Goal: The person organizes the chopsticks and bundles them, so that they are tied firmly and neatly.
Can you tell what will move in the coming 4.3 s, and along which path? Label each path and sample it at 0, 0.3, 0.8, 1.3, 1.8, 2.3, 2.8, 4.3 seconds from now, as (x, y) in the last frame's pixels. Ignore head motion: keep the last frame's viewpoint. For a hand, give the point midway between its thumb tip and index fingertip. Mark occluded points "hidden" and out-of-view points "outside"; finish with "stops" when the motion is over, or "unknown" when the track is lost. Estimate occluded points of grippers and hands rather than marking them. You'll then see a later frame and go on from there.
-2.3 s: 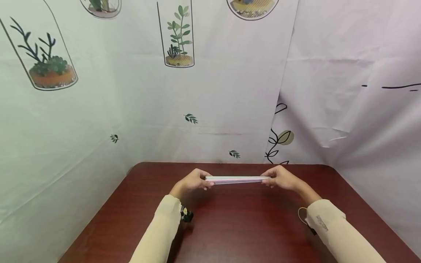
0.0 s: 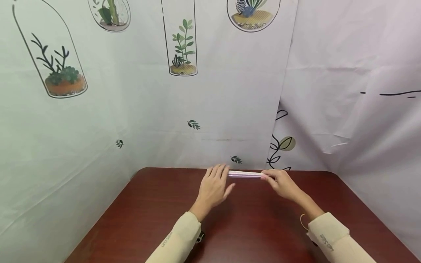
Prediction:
right hand: (259, 179) (259, 179) (257, 179) (255, 178) (254, 179) (252, 177) (248, 174) (250, 170)

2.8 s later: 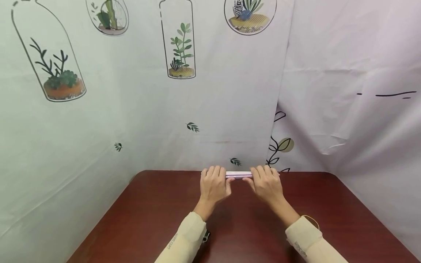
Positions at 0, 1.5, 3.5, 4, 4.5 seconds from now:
bundle of pastel chopsticks: (239, 175) (240, 170) (235, 167) stops
yellow rubber band: (310, 223) (310, 223) hidden (290, 181) (274, 165)
left hand: (225, 177) (226, 172) (219, 171) stops

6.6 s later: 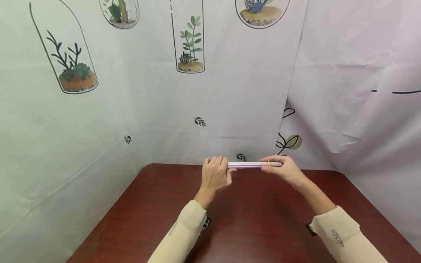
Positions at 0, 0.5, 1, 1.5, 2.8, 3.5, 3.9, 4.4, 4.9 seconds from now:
right hand: (261, 167) (261, 173) (270, 163) (275, 163) (269, 164) (272, 168) (264, 169) (259, 169) (256, 168)

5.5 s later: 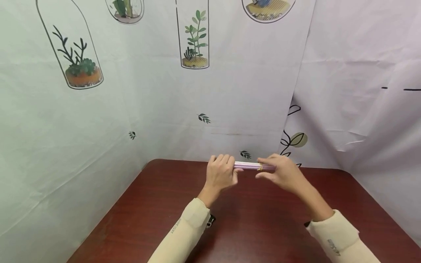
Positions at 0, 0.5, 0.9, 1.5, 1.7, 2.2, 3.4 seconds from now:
yellow rubber band: (261, 167) (258, 167) (254, 165) (251, 160) (251, 161) (253, 161) hidden
right hand: (256, 170) (250, 169) (253, 167) (259, 158) (262, 158) (262, 160) unknown

